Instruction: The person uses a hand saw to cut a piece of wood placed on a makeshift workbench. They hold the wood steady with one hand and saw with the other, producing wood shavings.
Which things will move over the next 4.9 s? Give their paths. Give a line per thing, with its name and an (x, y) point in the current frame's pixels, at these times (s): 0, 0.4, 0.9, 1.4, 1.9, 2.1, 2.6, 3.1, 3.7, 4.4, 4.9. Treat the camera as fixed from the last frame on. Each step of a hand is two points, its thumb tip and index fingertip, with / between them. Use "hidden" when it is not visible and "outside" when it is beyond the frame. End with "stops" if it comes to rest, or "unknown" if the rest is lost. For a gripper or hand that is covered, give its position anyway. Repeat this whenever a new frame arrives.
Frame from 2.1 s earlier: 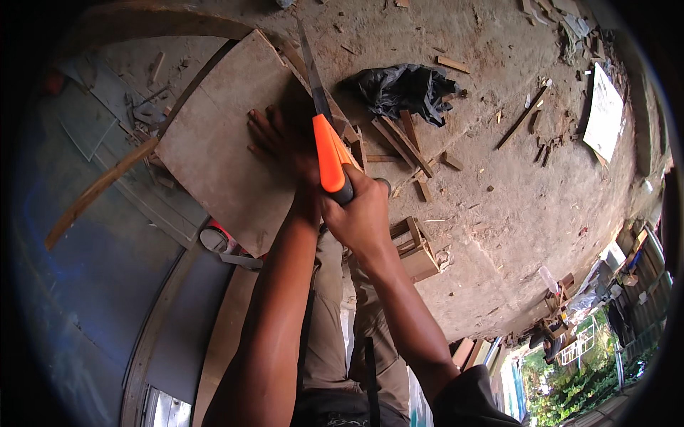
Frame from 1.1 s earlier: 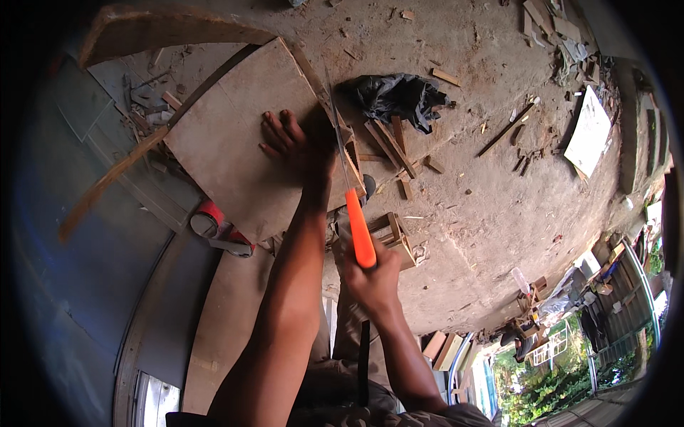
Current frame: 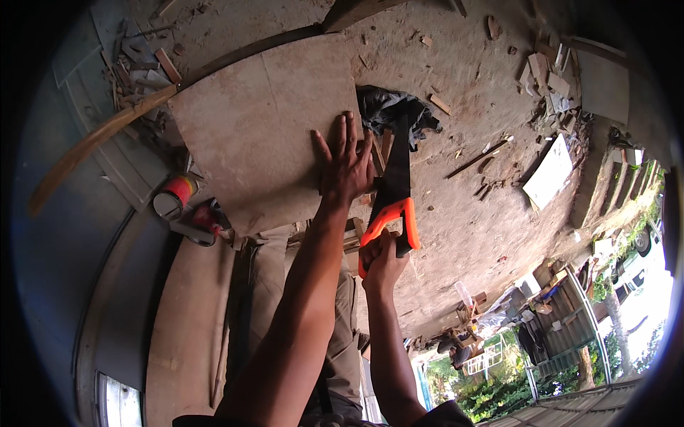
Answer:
hand saw with orange handle: (394, 192) (392, 189) (429, 214) (475, 237) (454, 238) (447, 235) (461, 207) (460, 211) (449, 217) (400, 255) (369, 260)
short dark wood piece: (366, 184) (368, 179) (376, 200) (345, 142) (331, 155) (361, 172) (397, 237) (408, 250) (346, 164) (344, 149) (346, 146)
left hand: (370, 155)/(368, 132) (373, 167)/(373, 151) (393, 203)/(379, 203) (344, 156)/(337, 135) (331, 166)/(328, 148) (357, 185)/(347, 180) (397, 251)/(387, 255) (408, 265)/(400, 259) (342, 173)/(335, 158) (334, 130)/(308, 109) (334, 131)/(311, 104)
right hand: (386, 230)/(388, 247) (385, 226)/(386, 242) (409, 262)/(411, 270) (452, 277)/(450, 288) (431, 281)/(427, 288) (422, 279)/(418, 288) (435, 246)/(435, 233) (441, 248)/(433, 236) (433, 244)/(426, 240) (385, 302)/(387, 303) (356, 315)/(362, 311)

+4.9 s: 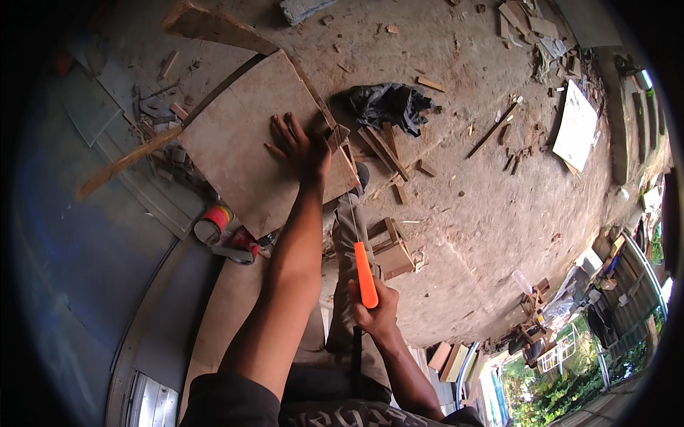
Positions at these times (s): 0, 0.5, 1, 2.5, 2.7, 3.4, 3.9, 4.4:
hand saw with orange handle: (357, 235) (349, 252) (357, 242) (359, 251) (338, 146) (340, 188) (336, 125) (336, 125)
right hand: (351, 292)/(359, 289) (342, 302)/(353, 306) (353, 294)/(362, 297) (354, 282)/(356, 283) (333, 202)/(337, 202) (337, 236)/(341, 234) (331, 186)/(336, 184) (337, 182)/(342, 185)

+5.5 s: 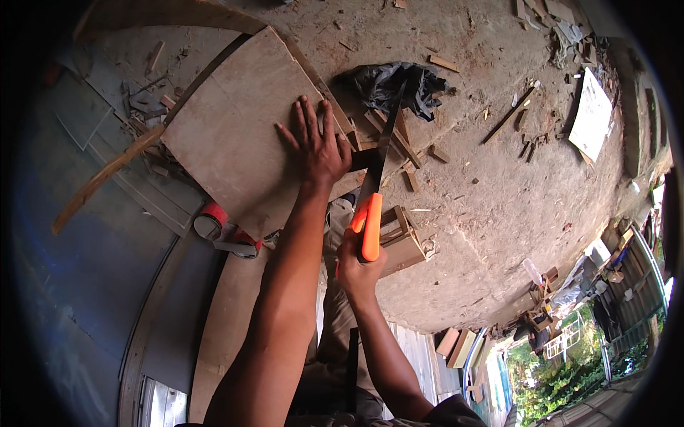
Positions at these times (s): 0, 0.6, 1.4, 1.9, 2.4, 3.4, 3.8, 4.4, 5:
hand saw with orange handle: (371, 188) (348, 132) (355, 145) (365, 215) (359, 253) (336, 135) (339, 100) (337, 96) (336, 91)
short dark wood piece: (359, 160) (338, 115) (338, 117) (334, 119) (326, 121) hidden hidden hidden hidden
left hand: (340, 136)/(324, 101) (323, 99)/(279, 85) (318, 103)/(282, 86) (310, 108)/(278, 91) (304, 109)/(273, 91) (305, 106)/(269, 93) (311, 107)/(272, 92) (310, 106)/(275, 89) unknown
right hand: (348, 233)/(349, 227) (340, 191)/(347, 195) (349, 208)/(359, 220) (355, 263)/(363, 273) (343, 315)/(354, 304) (317, 210)/(328, 205) (319, 167)/(328, 167) stops

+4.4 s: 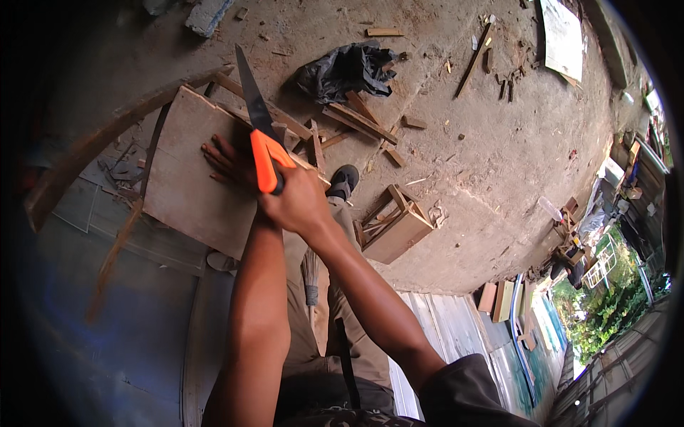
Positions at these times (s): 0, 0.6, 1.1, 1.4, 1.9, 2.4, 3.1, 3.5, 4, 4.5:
hand saw with orange handle: (262, 126) (260, 121) (302, 190) (293, 183) (261, 121) (262, 128) (311, 258) (261, 119) (315, 190) (350, 258)
short dark wood piece: hidden hidden (267, 147) (264, 147) hidden hidden (266, 146) (273, 145) (282, 143) (280, 142)
right hand: (268, 195)/(279, 185) (269, 197)/(282, 189) (311, 254)/(316, 241) (305, 245)/(309, 236) (263, 190)/(274, 182) (272, 195)/(283, 188) (316, 329)/(328, 322) (275, 186)/(281, 176) (327, 245)/(328, 243) (352, 296)/(364, 306)

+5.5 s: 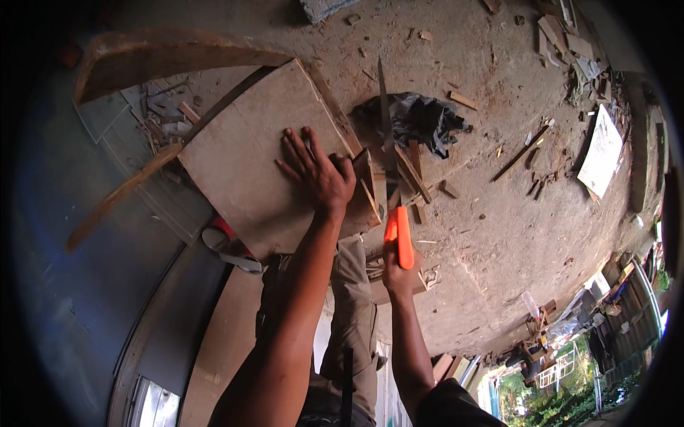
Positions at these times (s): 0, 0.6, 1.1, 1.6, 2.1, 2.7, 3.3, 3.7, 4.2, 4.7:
hand saw with orange handle: (393, 199) (423, 196) (397, 290) (406, 285) (393, 292) (389, 298) (387, 386) outside outside outside
short dark wood piece: (358, 167) (349, 158) (363, 167) (340, 173) (282, 170) (367, 262) (334, 390) outside outside (308, 375)
left hand: (338, 159)/(308, 130) (350, 146)/(316, 117) (375, 169)/(364, 151) (339, 184)/(333, 165) (303, 187)/(292, 175) (358, 263)/(355, 250) (339, 402)/(345, 383) outside outside (299, 384)/(305, 367)
right hand: (390, 244)/(390, 249) (401, 228)/(396, 231) (384, 313)/(385, 313) (385, 309)/(384, 308) (376, 316)/(374, 317) (373, 319)/(371, 317) (373, 409)/(367, 389) outside outside outside

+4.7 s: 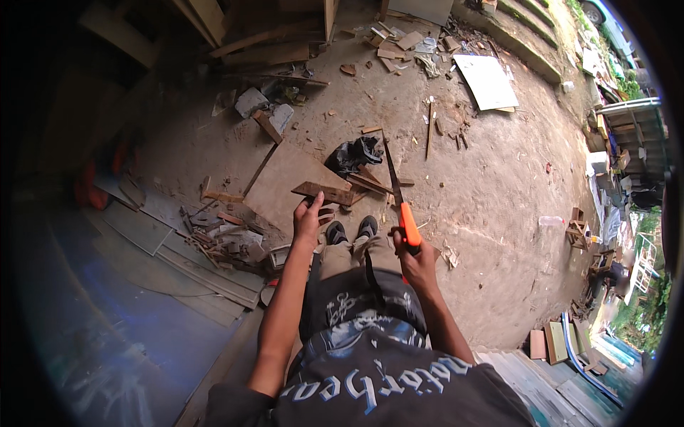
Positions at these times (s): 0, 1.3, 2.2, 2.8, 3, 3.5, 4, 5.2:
hand saw with orange handle: (400, 200) (371, 175) (363, 160) (371, 184) (371, 193) (374, 196) (374, 198) (371, 192)
short dark wood piece: (324, 193) (338, 187) (338, 182) (331, 178) stops
left hand: (320, 194)/(324, 199) (343, 193)/(334, 182) (344, 189)/(333, 176) stops
right hand: (395, 235)/(393, 236) (381, 189)/(381, 198) (378, 167)/(382, 177) (383, 197)/(382, 199) (383, 204)/(382, 205) (384, 208)/(387, 211) (385, 208)/(389, 211) (385, 201)/(385, 204)

